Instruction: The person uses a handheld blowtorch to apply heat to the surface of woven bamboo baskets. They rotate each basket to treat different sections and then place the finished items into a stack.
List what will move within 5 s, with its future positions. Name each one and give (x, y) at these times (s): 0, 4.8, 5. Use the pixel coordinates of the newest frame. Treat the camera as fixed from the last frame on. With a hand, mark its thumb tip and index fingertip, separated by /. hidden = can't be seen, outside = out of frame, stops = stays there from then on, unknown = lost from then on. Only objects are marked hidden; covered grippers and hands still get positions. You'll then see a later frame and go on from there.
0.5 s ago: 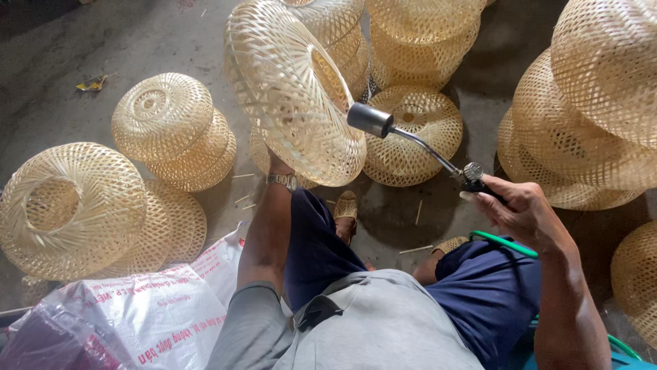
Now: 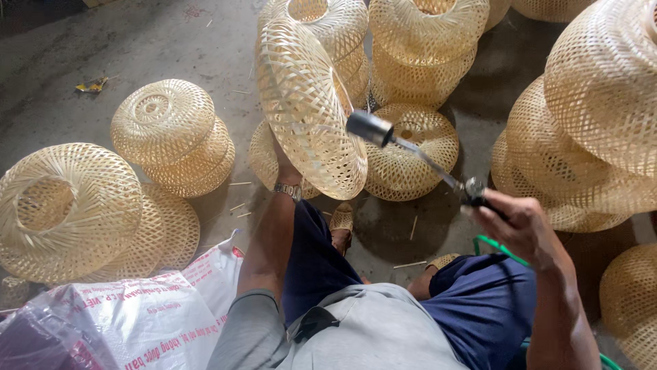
round woven bamboo basket: (311, 108) (65, 164) (64, 162)
left hand: (274, 129)/(295, 114) (110, 189)/(51, 168) (112, 189)/(52, 165)

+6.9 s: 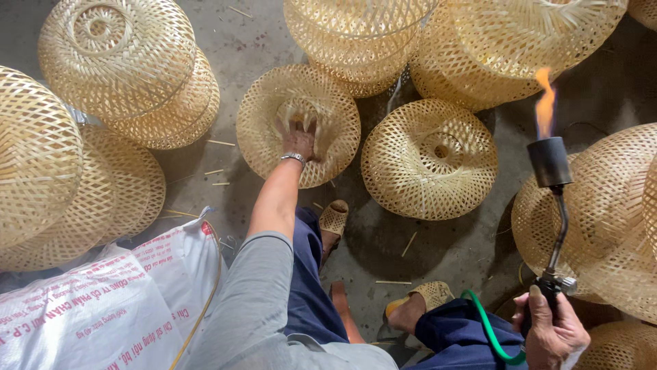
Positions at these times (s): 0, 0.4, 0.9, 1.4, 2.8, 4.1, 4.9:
handheld gas blowtorch with green hose: (562, 226) (549, 222) (593, 259) (569, 268) (473, 221) (538, 179) (501, 130)
round woven bamboo basket: (298, 125) (302, 134) (413, 154) (443, 163) stops
left hand: (321, 164)/(313, 118) (316, 176)/(322, 128) (402, 208)/(438, 155) (444, 208)/(466, 165) (387, 196)/(382, 178) (393, 182)/(377, 188) (390, 177)/(373, 186)
right hand: (536, 290)/(524, 298) (532, 287)/(522, 292) (559, 318)/(551, 316) (561, 323)/(563, 311) (488, 268)/(496, 269) (563, 221)/(568, 243) (516, 157)/(532, 173)

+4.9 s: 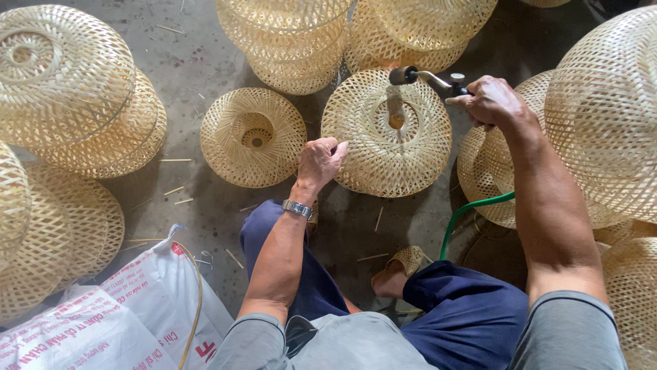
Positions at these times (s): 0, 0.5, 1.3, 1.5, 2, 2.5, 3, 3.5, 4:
handheld gas blowtorch with green hose: (433, 80) (465, 92) (380, 81) (385, 87) (374, 130) (406, 174) (437, 206) (459, 225) (468, 213)
left hand: (347, 143)/(333, 155) (341, 140)/(329, 153) (333, 138)/(322, 150) (329, 138)/(319, 150) (318, 146)/(309, 161) (314, 150)/(310, 167) (327, 161)/(328, 178) (341, 158)/(341, 175) (343, 164)/(342, 180)
right hand: (451, 102)/(467, 113) (494, 124)/(499, 124) (397, 99)/(420, 105) (398, 109)/(419, 109) (387, 156)/(405, 154) (423, 211)/(439, 209) (447, 248)/(460, 247) (467, 271)/(479, 272) (472, 252)/(485, 253)

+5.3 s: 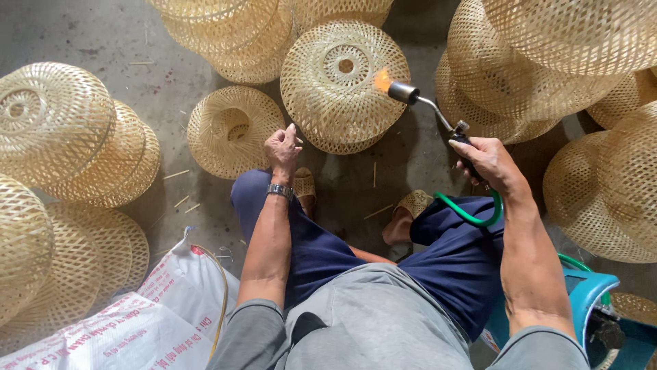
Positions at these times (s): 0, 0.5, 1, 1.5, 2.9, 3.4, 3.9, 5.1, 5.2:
handheld gas blowtorch with green hose: (436, 111) (447, 86) (433, 60) (417, 49) (412, 35) (344, 15) (334, 79) (392, 34) (416, 36)
left hand: (291, 125)/(296, 139) (299, 125)/(303, 140) (299, 123)/(298, 140) (292, 115)/(293, 132) (284, 107)/(282, 126) (283, 107)/(280, 126) (279, 107)/(281, 126) (298, 122)/(292, 125) (309, 122)/(297, 115)
right hand: (455, 143)/(460, 159) (459, 115)/(464, 133) (446, 84)/(453, 101) (438, 69)/(448, 87) (431, 50)/(444, 66) (362, 26)/(378, 34) (365, 83)/(375, 85) (406, 76)/(411, 87) (424, 86)/(426, 98)

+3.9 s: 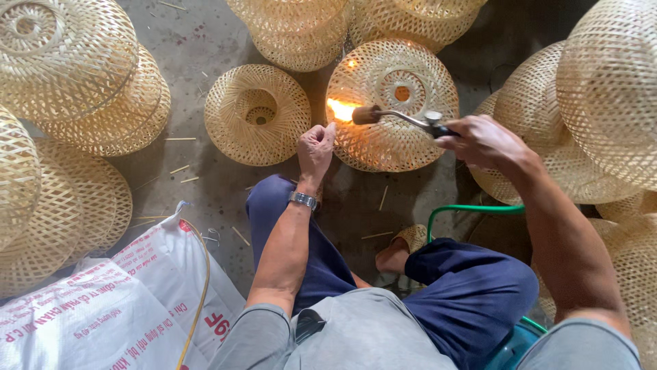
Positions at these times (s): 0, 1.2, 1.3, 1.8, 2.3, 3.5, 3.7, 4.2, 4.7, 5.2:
handheld gas blowtorch with green hose: (404, 117) (488, 97) (514, 109) (547, 151) (543, 154) (494, 207) (473, 217) (481, 222) (590, 205) (578, 151)
round woven bamboo basket: (392, 105) (392, 105) (392, 105) (393, 102) (401, 91) (342, 38) (329, 27) (306, 43) (305, 48) (334, 61)
left hand: (333, 123)/(327, 143) (346, 144)/(338, 143) (356, 147)/(346, 134) (426, 112)/(400, 96) (433, 120)/(409, 95) (304, 71)/(315, 50) (280, 66)/(301, 32) (244, 74)/(289, 36) (252, 97)/(296, 58) (283, 114)/(322, 83)
right hand: (439, 136)/(445, 138) (487, 146)/(486, 157) (503, 163)/(498, 174) (513, 199)/(510, 200) (514, 200)/(508, 207) (500, 270)/(489, 266) (494, 278)/(484, 273) (498, 282)/(487, 280) (513, 257)/(521, 259) (475, 202)/(485, 205)

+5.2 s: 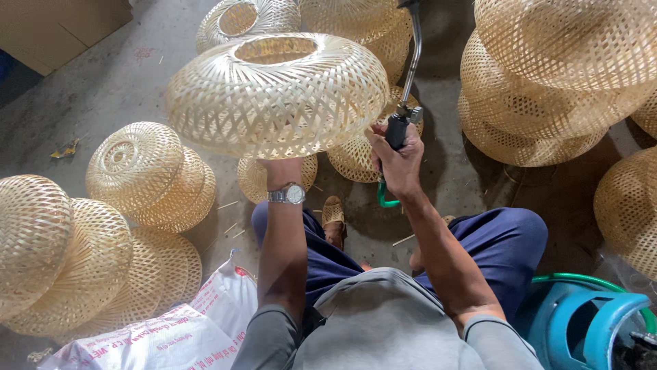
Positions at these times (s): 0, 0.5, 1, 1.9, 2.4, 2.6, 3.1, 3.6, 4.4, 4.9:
handheld gas blowtorch with green hose: (414, 67) (417, 100) (412, 57) (423, 70) (445, 129) (397, 147) (394, 135) (396, 125) (423, 104) (437, 101)
round woven bamboo basket: (277, 96) (261, 97) (290, 99) (284, 105) (224, 102) (205, 99) (202, 103) (212, 103) (241, 106) (270, 110)
short thin bamboo strip: hidden hidden (369, 124) (386, 147) (394, 178) (362, 205) stops
left hand: (245, 135)/(267, 108) (227, 131)/(251, 98) (256, 139)/(278, 112) (285, 133)/(283, 117) (217, 128)/(227, 109) (205, 131)/(215, 112) (203, 131)/(212, 112) (206, 109)/(215, 90) (219, 111)/(226, 95) (237, 117)/(246, 103)
right hand: (372, 134)/(381, 134) (396, 162)/(400, 163) (368, 127)/(378, 129) (384, 146)/(394, 143) (448, 177)/(447, 189) (433, 188)/(434, 204) (430, 180)/(431, 195) (432, 168)/(437, 187) (464, 137)/(469, 159) (473, 133)/(476, 157)

